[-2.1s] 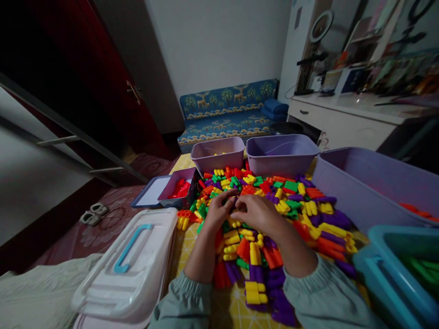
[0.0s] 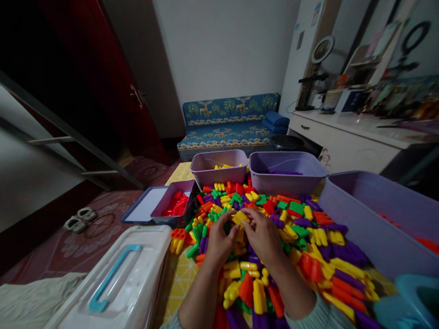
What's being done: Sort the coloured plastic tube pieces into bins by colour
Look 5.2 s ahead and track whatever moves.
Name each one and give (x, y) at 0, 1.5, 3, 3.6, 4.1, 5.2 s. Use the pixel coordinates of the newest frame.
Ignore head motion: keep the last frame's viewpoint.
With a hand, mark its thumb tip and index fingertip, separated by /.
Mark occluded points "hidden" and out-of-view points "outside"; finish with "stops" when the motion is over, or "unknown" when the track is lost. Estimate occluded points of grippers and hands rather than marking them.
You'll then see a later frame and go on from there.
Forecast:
red tube piece: hidden hidden (240, 209) (232, 212) (183, 197) hidden
left hand: (238, 225)/(236, 213) (235, 218)/(236, 209) (241, 218)/(238, 206) (233, 216)/(231, 210) (182, 204)/(181, 197) (231, 214)/(227, 206)
right hand: (246, 221)/(241, 211) (241, 204)/(238, 201) (242, 208)/(241, 200) (237, 214)/(237, 207) (241, 212)/(238, 205) (236, 219)/(235, 205)

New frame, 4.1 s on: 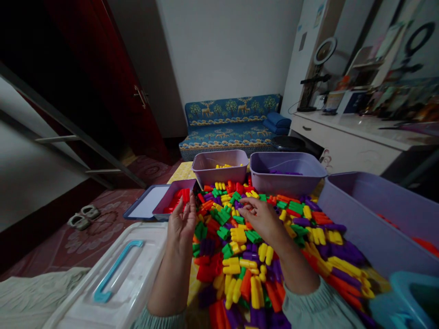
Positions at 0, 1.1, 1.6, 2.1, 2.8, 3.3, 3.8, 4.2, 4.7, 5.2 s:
green tube piece: hidden (227, 208) (251, 197) hidden hidden hidden hidden hidden hidden hidden
yellow tube piece: hidden hidden hidden hidden hidden (238, 222) (237, 210) stops
left hand: (184, 201)/(182, 195) (231, 212)/(228, 204) (231, 206)/(230, 203) (233, 209)/(230, 206) (239, 243)/(240, 226) (238, 231)/(240, 221) (236, 212)/(235, 218) (235, 209)/(233, 210) (237, 213)/(232, 212) (233, 210)/(230, 210)
right hand: (240, 210)/(238, 204) (236, 217)/(235, 204) (249, 202)/(251, 197) unknown

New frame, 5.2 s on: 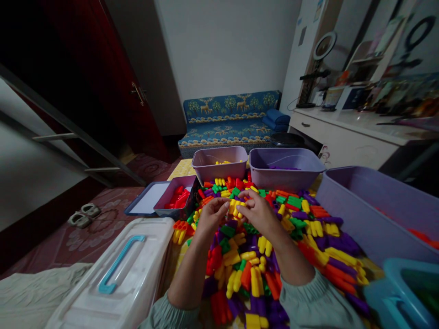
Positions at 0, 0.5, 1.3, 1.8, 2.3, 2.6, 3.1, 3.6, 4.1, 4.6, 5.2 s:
yellow tube piece: (236, 207) (224, 158) hidden hidden hidden hidden hidden hidden hidden hidden hidden
green tube piece: hidden hidden hidden hidden hidden hidden hidden (252, 230) (245, 216) (233, 212) (237, 205)
left hand: (233, 205)/(230, 205) (214, 163)/(214, 160) (234, 220)/(238, 210) (236, 220)/(237, 213) (237, 219)/(238, 214) (233, 218)/(233, 212) (230, 218)/(230, 211) (227, 213)/(226, 210) (227, 213)/(230, 207) (227, 210)/(232, 206) (233, 211)/(233, 204)
right hand: (238, 207)/(238, 201) (226, 164)/(229, 157) (243, 217)/(238, 209) (246, 202)/(245, 199) outside (316, 180)/(299, 174) (241, 227)/(236, 213) (260, 235)/(253, 226) (252, 217)/(251, 220) (235, 215)/(232, 204) (236, 209)/(234, 202)

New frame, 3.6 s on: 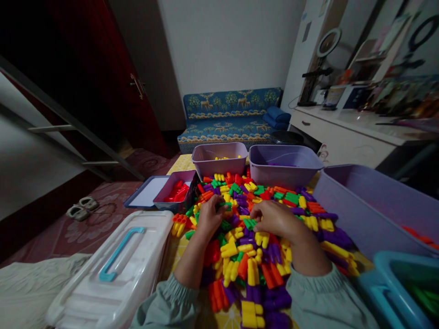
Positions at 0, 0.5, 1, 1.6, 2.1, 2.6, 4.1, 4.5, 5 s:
green tube piece: (250, 223) (244, 210) (232, 205) (236, 198) (236, 202) (282, 232) hidden hidden hidden
left hand: (226, 207)/(225, 203) (226, 207)/(229, 201) (226, 203)/(231, 200) (232, 204)/(232, 198) (232, 206)/(232, 200) (236, 212)/(239, 206) (232, 211)/(232, 202) stops
right hand: (257, 228)/(251, 219) (250, 211)/(249, 214) (233, 209)/(231, 198) (235, 203)/(233, 197) (237, 205)/(236, 199) (290, 243)/(282, 224) outside outside outside

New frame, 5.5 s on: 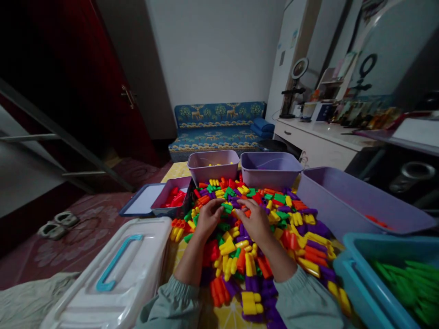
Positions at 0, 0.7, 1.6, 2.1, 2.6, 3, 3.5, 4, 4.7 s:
green tube piece: (227, 207) (238, 208) (236, 210) (237, 214) (240, 207) (238, 209) (238, 207) (240, 206) (236, 209)
left hand: (225, 207)/(226, 202) (234, 212)/(232, 210) (234, 208)/(230, 213) (234, 210)/(231, 214) (219, 202)/(217, 205) (217, 230)/(228, 224) (227, 209)/(224, 203) (234, 212)/(227, 205) (235, 213)/(229, 204)
right hand: (238, 208)/(235, 201) (240, 210)/(237, 205) (235, 212)/(233, 210) (232, 218)/(233, 214) (238, 211)/(239, 207) (237, 212)/(238, 207) (238, 210)/(238, 206) (238, 209)/(238, 206) (236, 212)/(232, 207)

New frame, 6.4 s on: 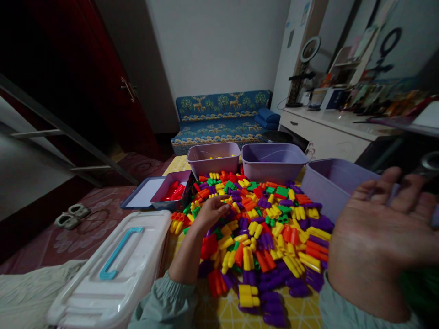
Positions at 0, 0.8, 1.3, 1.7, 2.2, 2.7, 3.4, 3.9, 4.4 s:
orange tube piece: hidden (242, 207) (243, 213) (241, 214) (240, 208) (249, 198) hidden hidden hidden
left hand: (233, 206)/(231, 198) (229, 217)/(237, 206) (226, 218)/(225, 218) (226, 221)/(232, 209) (232, 218)/(239, 201) (229, 195)/(226, 192) (208, 196)/(206, 189) (217, 196)/(217, 193) unknown
right hand: outside/(420, 179) (245, 213)/(238, 200) (243, 219)/(241, 212) (242, 220)/(239, 208) (241, 214)/(235, 198) (241, 200)/(243, 192) (226, 229)/(218, 220) (224, 206)/(224, 206) (233, 198)/(227, 195)

